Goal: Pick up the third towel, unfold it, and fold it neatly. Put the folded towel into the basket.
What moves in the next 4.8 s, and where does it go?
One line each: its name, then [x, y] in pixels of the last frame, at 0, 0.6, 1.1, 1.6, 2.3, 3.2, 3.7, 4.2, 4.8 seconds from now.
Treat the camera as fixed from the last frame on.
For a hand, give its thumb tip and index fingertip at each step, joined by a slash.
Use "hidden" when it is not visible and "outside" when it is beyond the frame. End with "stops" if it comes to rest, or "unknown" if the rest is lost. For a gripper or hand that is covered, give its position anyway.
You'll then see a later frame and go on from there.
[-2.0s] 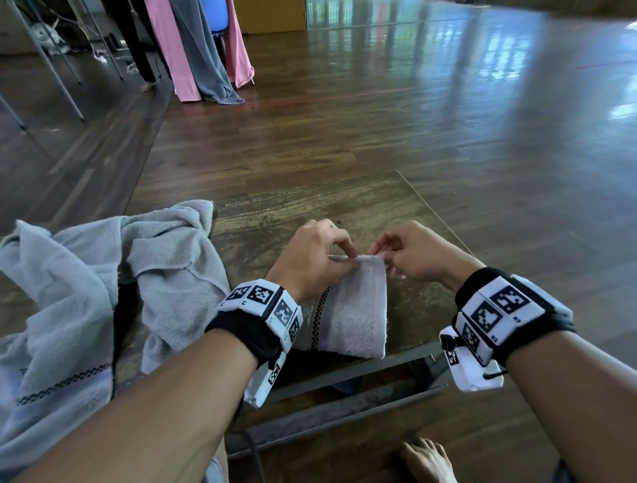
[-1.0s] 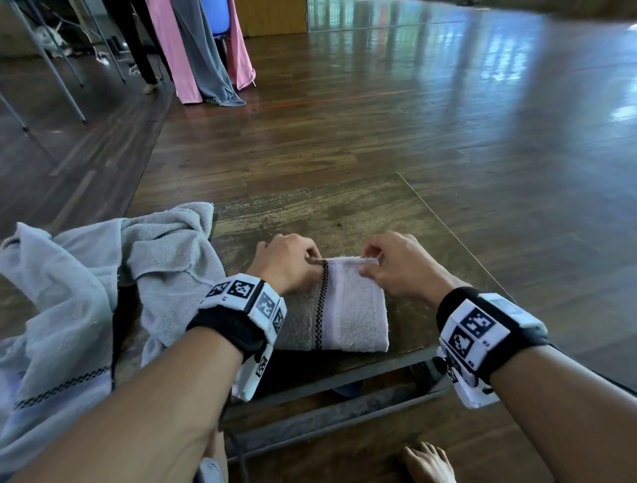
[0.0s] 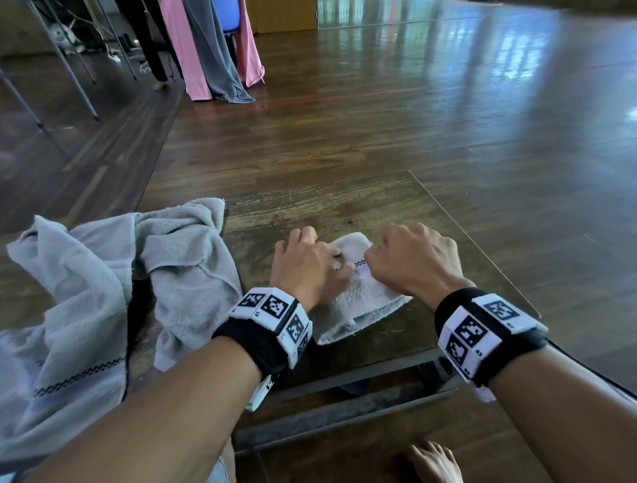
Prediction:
light gray towel with checkered stripe: [356, 291] [344, 282] [336, 292] [71, 187] outside outside outside outside outside
left hand: [350, 260]/[340, 255] [330, 256]/[309, 231] [330, 261]/[306, 258] [81, 135]/[88, 115] outside outside outside outside outside
right hand: [375, 247]/[392, 256] [349, 269]/[360, 238] [345, 289]/[371, 254] [165, 145]/[214, 159] outside outside outside outside outside

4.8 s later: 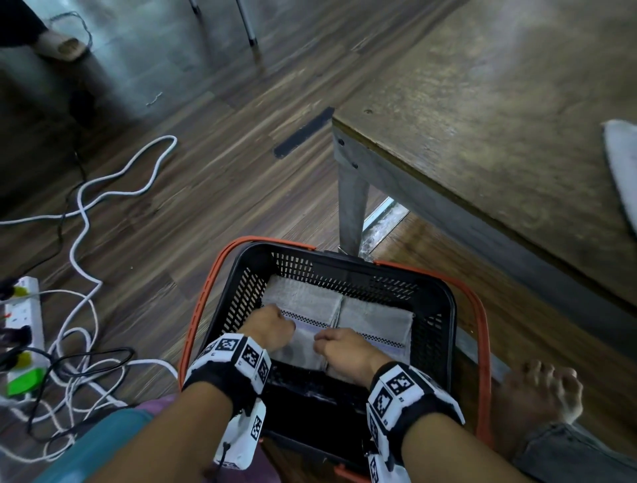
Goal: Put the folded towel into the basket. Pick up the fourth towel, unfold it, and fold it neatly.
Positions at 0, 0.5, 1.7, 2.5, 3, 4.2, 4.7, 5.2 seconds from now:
light gray towel with checkered stripe: [302, 321] [340, 393] hidden hidden hidden hidden hidden hidden
left hand: [287, 324]/[283, 325] [364, 249]/[358, 269] unknown
right hand: [313, 343]/[309, 340] [437, 271]/[431, 288] unknown

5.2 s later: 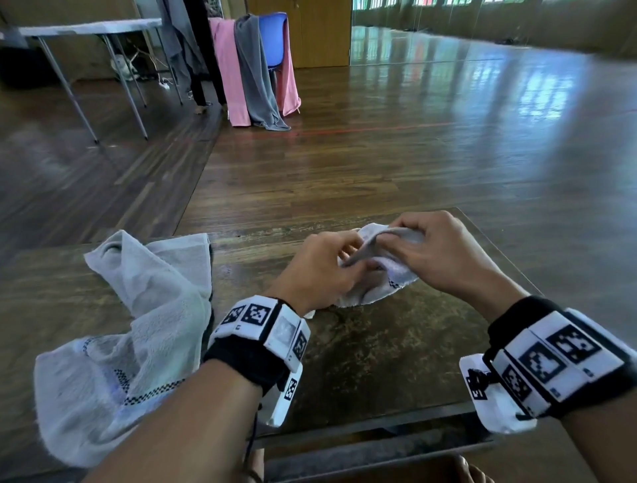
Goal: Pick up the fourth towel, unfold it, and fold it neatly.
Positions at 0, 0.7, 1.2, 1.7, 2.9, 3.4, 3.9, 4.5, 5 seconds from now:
light gray towel with checkered stripe: [378, 269] [377, 273] [376, 290] [378, 318] [333, 180] [342, 242] [353, 242] [384, 371] [358, 322]
left hand: [377, 261]/[368, 259] [302, 229]/[301, 243] [343, 281]/[334, 280] [356, 318]/[354, 312] [284, 141]/[274, 144] [270, 264]/[281, 262] [258, 265]/[243, 276] [279, 351]/[266, 392] [263, 241]/[254, 264]
right hand: [379, 236]/[383, 246] [430, 235]/[432, 243] [396, 277]/[404, 288] [377, 295]/[383, 305] [398, 154]/[396, 155] [408, 263]/[408, 267] [461, 244]/[458, 247] [508, 342]/[512, 358] [419, 235]/[430, 245]

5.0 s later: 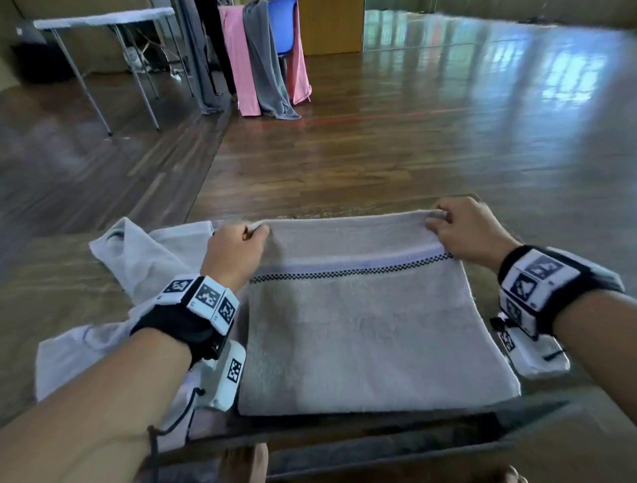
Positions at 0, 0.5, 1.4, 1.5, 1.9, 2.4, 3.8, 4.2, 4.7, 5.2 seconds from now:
light gray towel with checkered stripe: [363, 314] [378, 318] [383, 316] [384, 316] [384, 315] [388, 317] [389, 317] [388, 320] [385, 315] [375, 318]
left hand: [263, 227]/[254, 251] [333, 229]/[333, 227] [397, 232]/[387, 242] [409, 223]/[397, 232] [410, 223]/[399, 231] [402, 215]/[395, 220] [407, 204]/[396, 204] [409, 209]/[388, 219] [381, 242]/[371, 247] [314, 260]/[309, 260]
right hand: [431, 221]/[444, 232] [407, 234]/[408, 229] [419, 206]/[407, 202] [425, 215]/[409, 200] [422, 208]/[418, 194] [416, 214]/[410, 196] [410, 211]/[402, 204] [397, 209]/[396, 206] [440, 191]/[434, 193] [479, 212]/[475, 216]

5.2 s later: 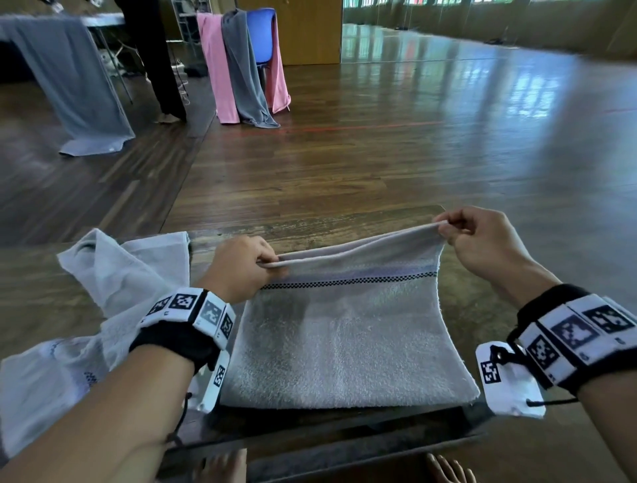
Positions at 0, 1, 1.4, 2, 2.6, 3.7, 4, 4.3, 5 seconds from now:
light gray towel with checkered stripe: [346, 324] [343, 323] [346, 324] [351, 334] [335, 254] [346, 294] [348, 229] [341, 250] [339, 259]
left hand: [288, 270]/[284, 269] [259, 242]/[265, 239] [257, 256]/[258, 253] [271, 291]/[273, 293] [252, 290]/[247, 288] [271, 265]/[267, 272] [264, 210]/[262, 202] [253, 272]/[261, 263] [252, 267]/[243, 281]
right hand: [438, 224]/[434, 228] [438, 233]/[432, 232] [440, 236]/[436, 239] [426, 279]/[428, 288] [432, 260]/[426, 264] [418, 262]/[420, 268] [440, 201]/[439, 193] [435, 272]/[430, 270] [427, 265]/[433, 274]

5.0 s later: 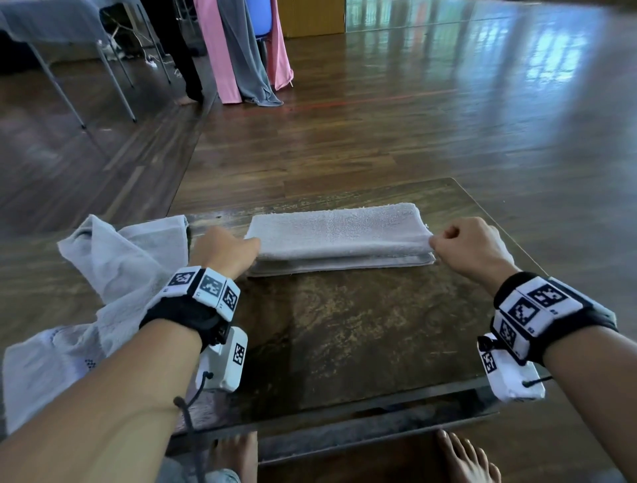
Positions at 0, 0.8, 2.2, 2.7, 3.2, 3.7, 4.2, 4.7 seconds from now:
light gray towel with checkered stripe: [341, 239] [353, 299] [339, 301] [358, 284] [362, 286] [362, 248] [361, 298] [366, 294]
left hand: [251, 250]/[242, 265] [354, 281]/[340, 260] [325, 328]/[293, 266] [307, 297]/[318, 277] [312, 322]/[338, 317] [324, 228]/[323, 247] [339, 264]/[315, 280] [341, 255]/[324, 271]
right hand: [437, 242]/[444, 251] [357, 274]/[350, 256] [359, 306]/[369, 273] [411, 293]/[394, 247] [435, 321]/[391, 266] [378, 283]/[388, 277] [382, 271]/[389, 282] [391, 267]/[405, 273]

